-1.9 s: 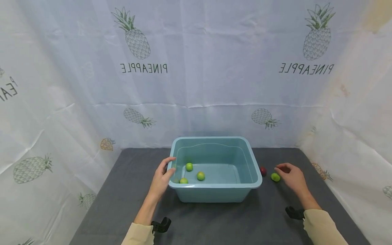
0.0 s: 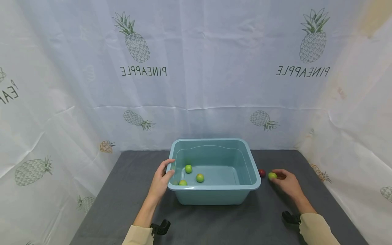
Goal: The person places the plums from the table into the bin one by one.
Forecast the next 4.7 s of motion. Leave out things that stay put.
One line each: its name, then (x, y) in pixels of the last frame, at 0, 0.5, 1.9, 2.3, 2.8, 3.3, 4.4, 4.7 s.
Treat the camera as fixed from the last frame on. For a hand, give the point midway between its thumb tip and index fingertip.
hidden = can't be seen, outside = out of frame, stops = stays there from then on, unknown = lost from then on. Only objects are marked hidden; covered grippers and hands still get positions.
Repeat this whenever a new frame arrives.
green plum: (272, 176) (271, 176) (266, 168) (264, 166) (261, 161) (259, 160) (244, 148) (238, 144)
right hand: (275, 177) (273, 177) (268, 168) (266, 165) (262, 161) (260, 160) (245, 149) (238, 145)

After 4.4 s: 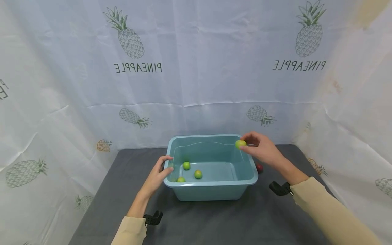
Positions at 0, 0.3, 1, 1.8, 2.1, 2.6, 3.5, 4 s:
green plum: (241, 144) (234, 140) (222, 137) (208, 140) (204, 140) (200, 145) (198, 152) (193, 165)
right hand: (241, 146) (235, 141) (222, 137) (208, 140) (203, 142) (198, 147) (196, 154) (196, 150)

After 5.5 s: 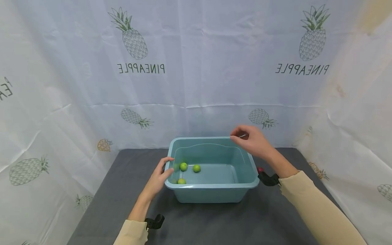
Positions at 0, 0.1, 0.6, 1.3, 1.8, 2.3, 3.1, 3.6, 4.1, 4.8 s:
right hand: (232, 138) (235, 140) (252, 144) (262, 151) (264, 157) (266, 162) (265, 168) stops

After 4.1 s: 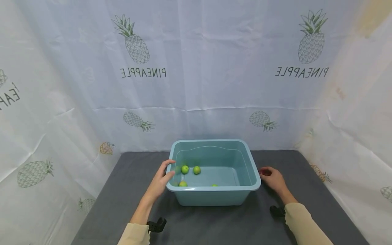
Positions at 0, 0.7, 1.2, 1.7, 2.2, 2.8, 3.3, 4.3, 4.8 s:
dark red plum: (264, 171) (265, 170) (265, 167) (265, 165) (265, 160) (265, 157) (263, 153) (249, 146) (240, 145)
right hand: (263, 174) (264, 172) (265, 168) (266, 164) (265, 160) (265, 157) (261, 153) (247, 146) (237, 145)

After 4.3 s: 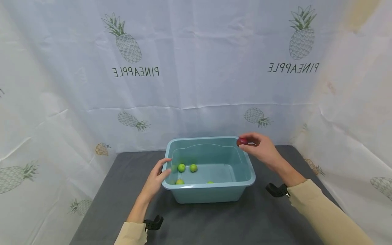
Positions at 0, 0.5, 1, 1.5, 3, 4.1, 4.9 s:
dark red plum: (242, 142) (232, 141) (220, 140) (210, 138) (195, 143) (192, 159) hidden
right hand: (241, 142) (231, 142) (218, 142) (208, 139) (191, 146) (190, 157) (200, 140)

